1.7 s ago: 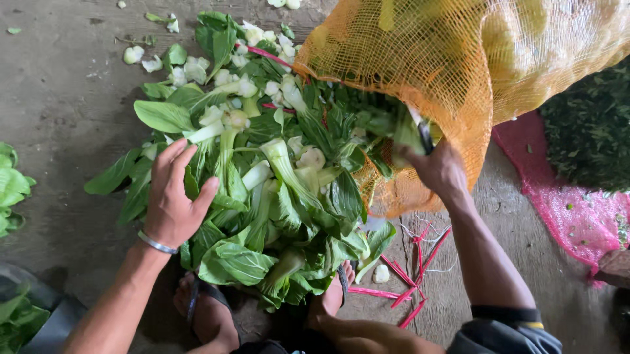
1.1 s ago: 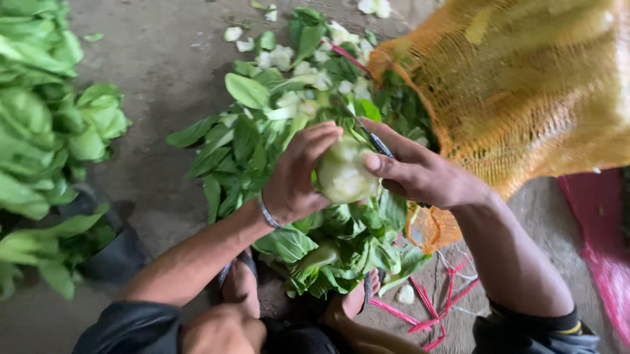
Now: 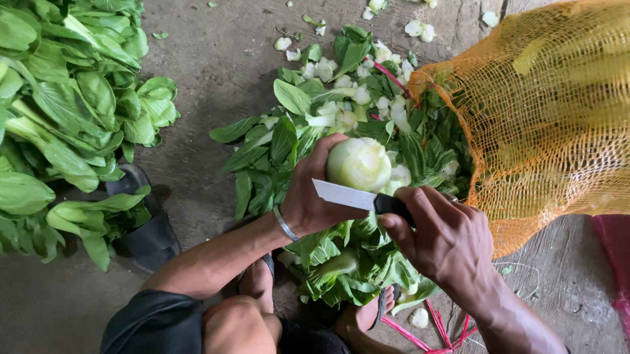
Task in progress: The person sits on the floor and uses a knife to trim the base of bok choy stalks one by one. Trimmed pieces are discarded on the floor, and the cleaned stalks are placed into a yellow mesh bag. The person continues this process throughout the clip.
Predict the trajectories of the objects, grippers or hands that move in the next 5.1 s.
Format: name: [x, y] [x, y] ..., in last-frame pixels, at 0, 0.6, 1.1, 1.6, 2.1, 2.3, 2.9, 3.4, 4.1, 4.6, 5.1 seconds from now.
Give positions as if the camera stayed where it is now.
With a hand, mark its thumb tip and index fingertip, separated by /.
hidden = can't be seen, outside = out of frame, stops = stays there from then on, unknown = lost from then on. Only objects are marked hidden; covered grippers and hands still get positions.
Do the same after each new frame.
black-handled knife: [375, 203] [376, 206] [375, 197] [401, 174] [406, 182] [431, 178] [438, 191] [405, 206] [397, 202] [382, 242] [422, 213]
large bok choy: [358, 165] [350, 185] [347, 179] [351, 176] [370, 181] [384, 183] [382, 184] [371, 192] [363, 197] [361, 149] [325, 106]
left hand: [376, 204]/[347, 138] [370, 216]/[339, 153] [366, 212]/[335, 149] [368, 209]/[341, 149] [379, 219]/[358, 150] [367, 213]/[374, 153] [370, 232]/[382, 145] [359, 234]/[382, 161] [352, 175]/[384, 169] [359, 186]/[375, 198] [342, 138]/[328, 72]
right hand: [380, 217]/[399, 198] [379, 220]/[400, 202] [379, 212]/[399, 191] [411, 179]/[426, 170] [384, 224]/[398, 168] [389, 213]/[399, 157] [387, 223]/[410, 174] [387, 230]/[412, 188] [385, 239]/[398, 201] [383, 228]/[381, 222] [391, 214]/[404, 210]

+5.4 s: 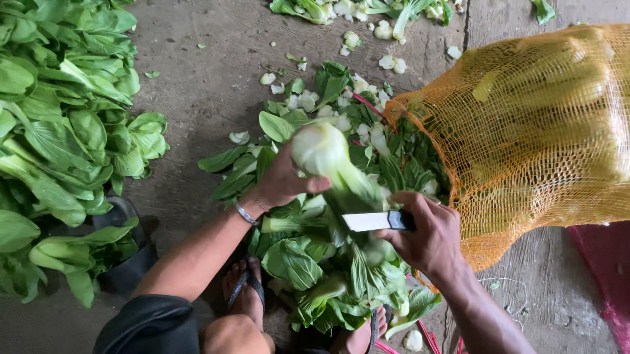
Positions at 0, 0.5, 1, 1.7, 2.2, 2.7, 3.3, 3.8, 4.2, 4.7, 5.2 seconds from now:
black-handled knife: [388, 220] [369, 206] [367, 220] [408, 191] [393, 207] [423, 169] [411, 175] [414, 198] [439, 173] [450, 188] [550, 178]
large bok choy: [327, 159] [341, 188] [344, 201] [341, 233] [358, 220] [354, 185] [239, 143] hidden hidden hidden hidden
left hand: [325, 185]/[328, 132] [335, 233]/[359, 191] [342, 244]/[357, 203] [326, 278]/[358, 233] [364, 252]/[370, 204] [337, 213]/[349, 190] [232, 162]/[240, 147] [115, 147]/[74, 138] [228, 159]/[193, 136] [289, 191]/[282, 162] [349, 216]/[378, 232]
right hand: [372, 229]/[394, 197] [368, 215]/[392, 203] [369, 231]/[396, 221] [410, 194]/[426, 206] [370, 226]/[382, 189] [411, 166]/[399, 166] [402, 181]/[398, 176] [405, 210]/[411, 205] [449, 190]/[450, 179] [467, 204]/[461, 184] [480, 188]/[511, 176]

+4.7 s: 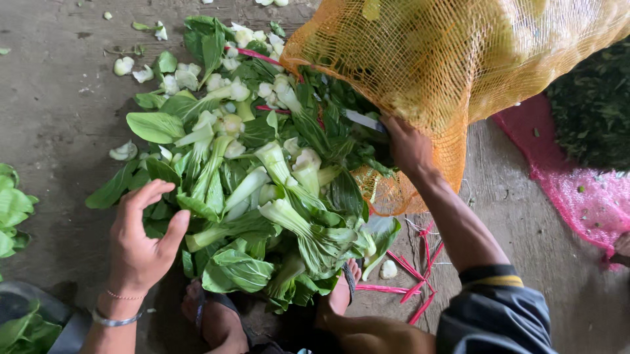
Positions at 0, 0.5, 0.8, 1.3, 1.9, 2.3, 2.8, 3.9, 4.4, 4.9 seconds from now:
black-handled knife: [374, 124] [459, 95] [341, 248] [329, 163] [299, 166] [326, 129] [269, 192] [303, 141] [284, 157] [297, 128]
slender bok choy: hidden [361, 117] [270, 186] [226, 170] [258, 181] [207, 156] [230, 167] [248, 216] [250, 171] [270, 180]
left hand: [185, 211]/[158, 182] [262, 218]/[307, 214] [221, 178]/[257, 174] [257, 215]/[194, 132] [257, 192]/[231, 152] [234, 184]/[187, 134] [258, 203]/[221, 141] [268, 258]/[251, 188] [240, 203]/[241, 150] [234, 174]/[178, 134]
right hand: [395, 134]/[383, 117] [393, 129]/[420, 106] [314, 262]/[322, 239] [294, 212]/[302, 154] [269, 215]/[295, 175] [298, 179]/[318, 161] [263, 207]/[287, 183] [302, 147]/[321, 136] [253, 208]/[258, 138] [272, 179]/[266, 123]

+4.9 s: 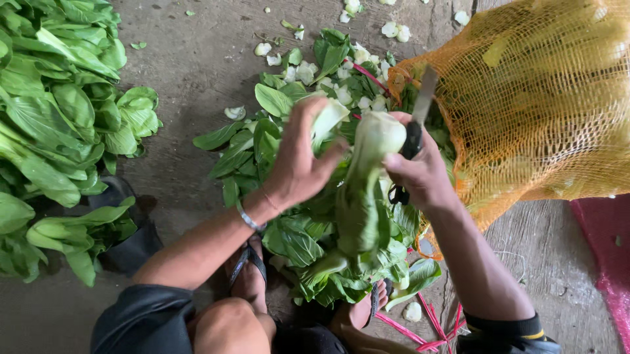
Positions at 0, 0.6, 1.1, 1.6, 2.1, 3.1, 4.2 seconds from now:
black-handled knife: [415, 126] [407, 121] [393, 129] [414, 143] [492, 101] [438, 177] [422, 144]
slender bok choy: [370, 162] [339, 159] [348, 148] [330, 150] [362, 176] [367, 210] [367, 210]
plump bok choy: hidden hidden hidden hidden hidden [405, 142] [342, 111]
left hand: [348, 145]/[328, 97] [319, 138]/[350, 135] [346, 153]/[362, 128] [327, 152]/[353, 132] [354, 201]/[364, 150] [364, 238]/[379, 202] [353, 154]/[326, 72]
right hand: [382, 157]/[385, 117] [395, 128]/[371, 131] [352, 158]/[376, 135] [406, 183]/[391, 162] [461, 113]/[460, 110] [416, 200]/[441, 165] [413, 155]/[427, 140]

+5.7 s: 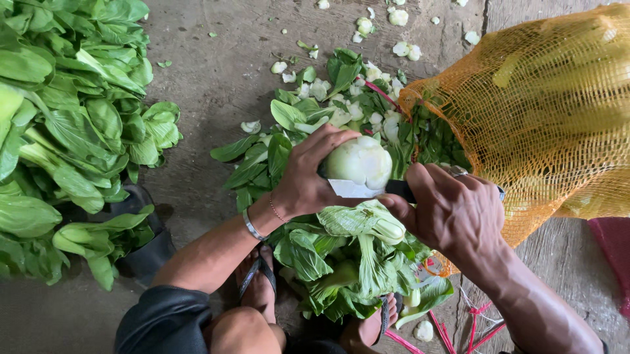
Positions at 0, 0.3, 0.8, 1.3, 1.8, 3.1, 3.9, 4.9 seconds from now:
black-handled knife: [388, 188] [383, 188] [435, 148] [405, 154] [408, 174] [376, 180] [412, 161] [403, 156]
plump bok choy: [358, 165] [353, 166] [350, 172] [365, 153] [367, 184] [353, 153] [255, 102] [305, 168]
left hand: [370, 199]/[358, 134] [364, 200]/[353, 137] [359, 215]/[355, 148] [363, 187]/[367, 123] [350, 186]/[361, 148] [367, 185]/[343, 128] [229, 70]/[269, 71] [308, 184]/[322, 165]
right hand: [381, 200]/[424, 192] [377, 202]/[417, 192] [426, 164]/[441, 165] [353, 193]/[372, 130] [378, 219]/[375, 154] [369, 190]/[403, 189] [406, 174]/[421, 185] [398, 162]/[395, 164]

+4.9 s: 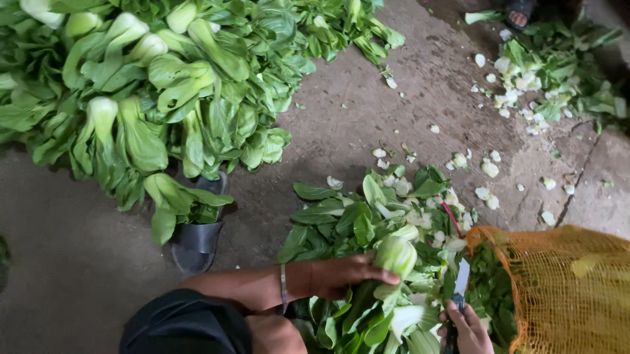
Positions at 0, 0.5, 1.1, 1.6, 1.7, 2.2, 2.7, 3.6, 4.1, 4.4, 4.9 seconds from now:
black-handled knife: [458, 298] [463, 295] [495, 342] [525, 351] [532, 353] outside [445, 347] [455, 342] [449, 344] [459, 323] [462, 341]
plump bok choy: [391, 264] [339, 168] hidden hidden hidden hidden hidden hidden hidden hidden hidden
small bok choy: hidden hidden hidden hidden hidden [523, 345] [417, 270] [428, 312] [422, 314] [416, 340] [434, 324]
left hand: [394, 281]/[400, 268] [333, 165]/[328, 141] [335, 189]/[334, 184] [334, 211]/[329, 193] [336, 215]/[332, 198] [375, 247]/[377, 233] [432, 245]/[438, 250] [423, 352]/[431, 298] [418, 352]/[424, 303] outside/[416, 319] [436, 335]/[429, 308]
right hand: [451, 300]/[445, 300] [447, 288]/[443, 289] [481, 334]/[482, 343] outside/[524, 331] outside/[527, 331] [534, 353]/outside outside/[423, 327] [448, 345]/[460, 335] [443, 345]/[455, 339] [462, 330]/[465, 337] [420, 341]/[433, 315]

